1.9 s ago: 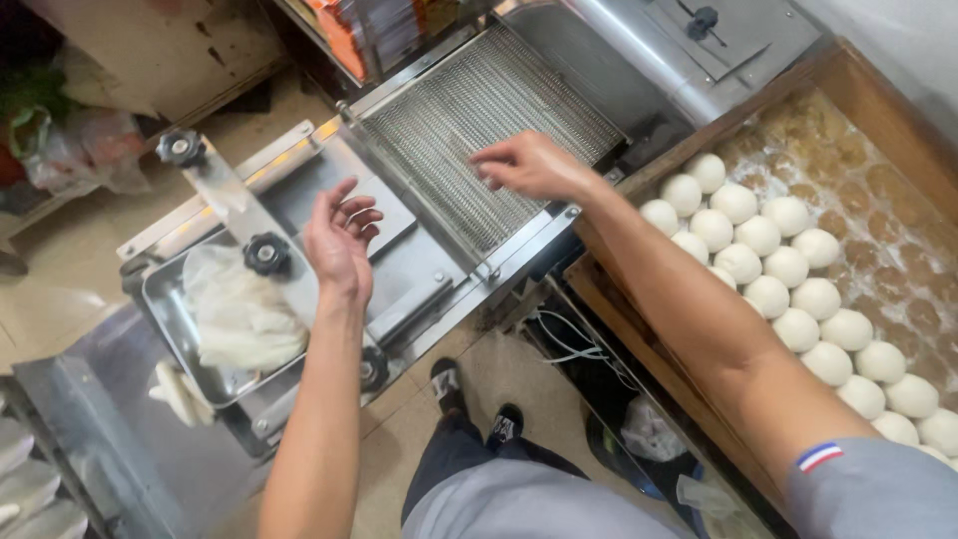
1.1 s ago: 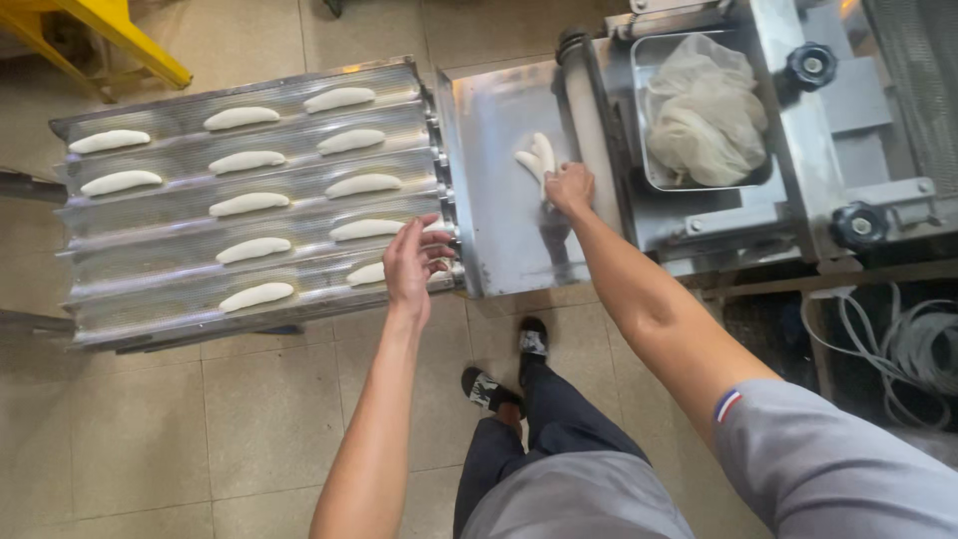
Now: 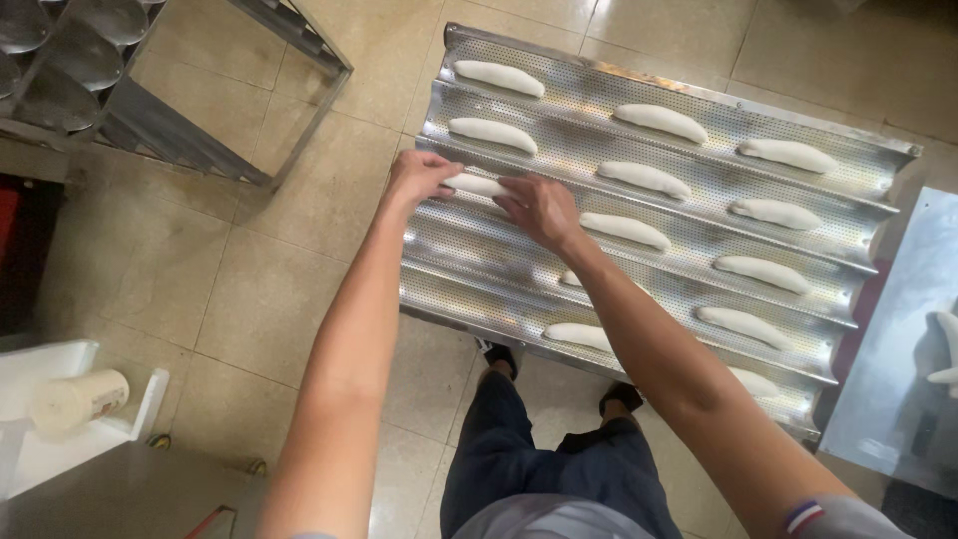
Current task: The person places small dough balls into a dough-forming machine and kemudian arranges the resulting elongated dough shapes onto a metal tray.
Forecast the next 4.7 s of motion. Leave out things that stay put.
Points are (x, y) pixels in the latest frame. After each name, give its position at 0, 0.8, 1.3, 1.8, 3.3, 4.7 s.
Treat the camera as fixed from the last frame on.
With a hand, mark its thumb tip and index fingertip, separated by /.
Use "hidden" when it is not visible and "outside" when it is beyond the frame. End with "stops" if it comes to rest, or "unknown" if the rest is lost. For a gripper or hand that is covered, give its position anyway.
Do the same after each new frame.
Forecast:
elongated dough piece: (474, 184) (396, 282) stops
elongated dough piece: hidden (848, 264) (860, 322) (550, 274) (468, 213) hidden
elongated dough piece: hidden hidden (882, 296) hidden (770, 301) (557, 510)
left hand: (462, 169)/(456, 173) (622, 275)/(621, 271) (746, 335)/(733, 322) (519, 246)/(519, 249) (728, 285)/(714, 268) (321, 397)/(337, 389)
right hand: (500, 204)/(503, 185) (818, 286)/(832, 279) (807, 329)/(817, 312) (567, 280)/(564, 257) (767, 309)/(750, 294) (373, 321)/(370, 311)

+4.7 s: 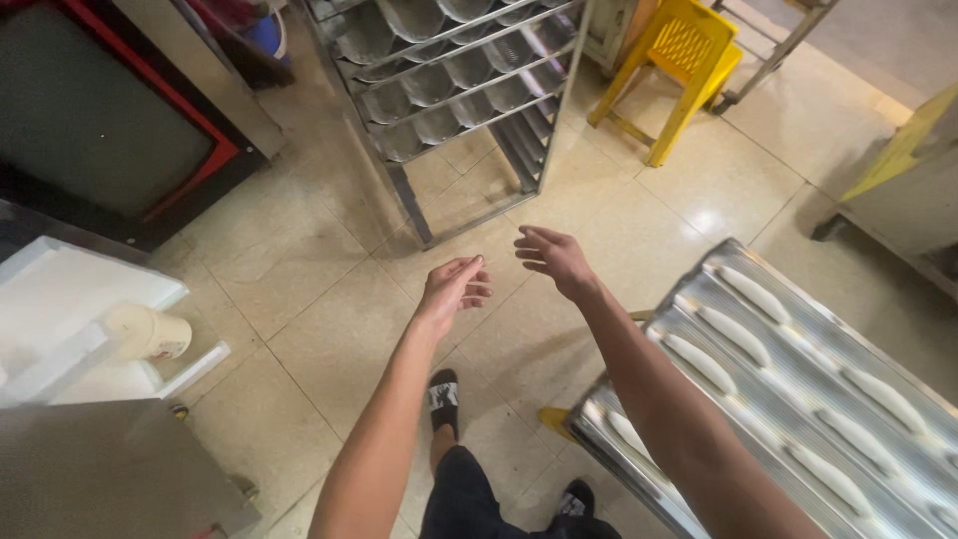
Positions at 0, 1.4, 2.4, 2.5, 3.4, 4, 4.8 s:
elongated dough piece: (951, 436) (951, 436) (951, 436) (951, 436) outside (910, 269) (928, 239)
elongated dough piece: (908, 442) (908, 442) (908, 442) (908, 442) (908, 442) (908, 442) (904, 397)
perforated metal baguette tray: hidden (603, 239) (697, 240) (699, 234) (797, 259) stops
left hand: (479, 262)/(485, 268) (491, 229)/(489, 247) (538, 281)/(527, 290) (534, 275)/(519, 288) (883, 337)/(857, 351) (845, 258)/(827, 258) (898, 336)/(885, 334)
right hand: (532, 236)/(522, 232) (771, 386)/(746, 387) (813, 352)/(807, 361) (823, 360)/(810, 366) outside (885, 293)/(893, 278) (930, 397)/(954, 399)

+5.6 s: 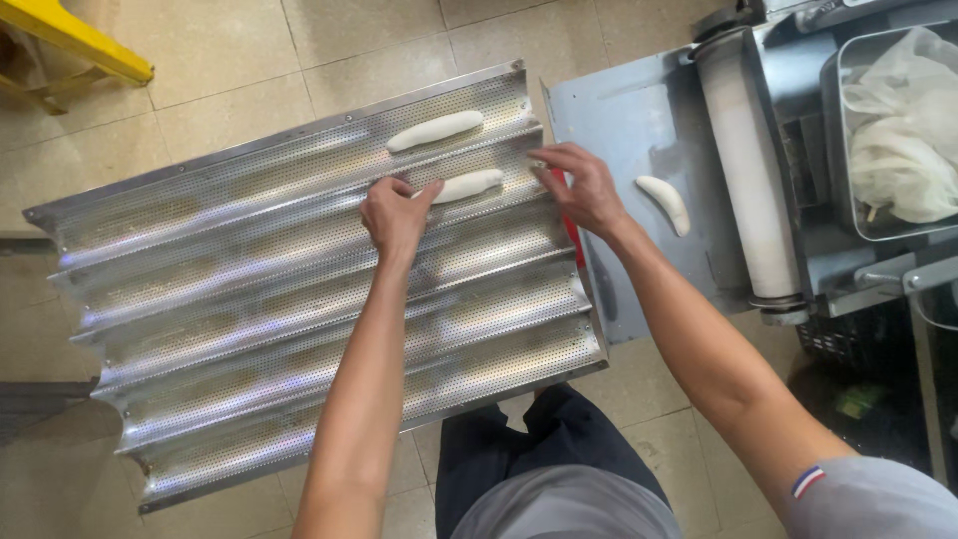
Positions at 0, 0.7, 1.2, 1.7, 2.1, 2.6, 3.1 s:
elongated dough piece: (463, 186) (479, 223) (479, 223) (479, 223) hidden hidden hidden
elongated dough piece: (666, 202) (576, 252) (511, 331) outside hidden hidden hidden
left hand: (438, 185)/(411, 193) (548, 233)/(539, 217) (479, 298)/(455, 293) outside outside outside outside
right hand: (542, 177)/(539, 158) (586, 249)/(574, 230) (551, 311)/(543, 284) outside outside outside outside

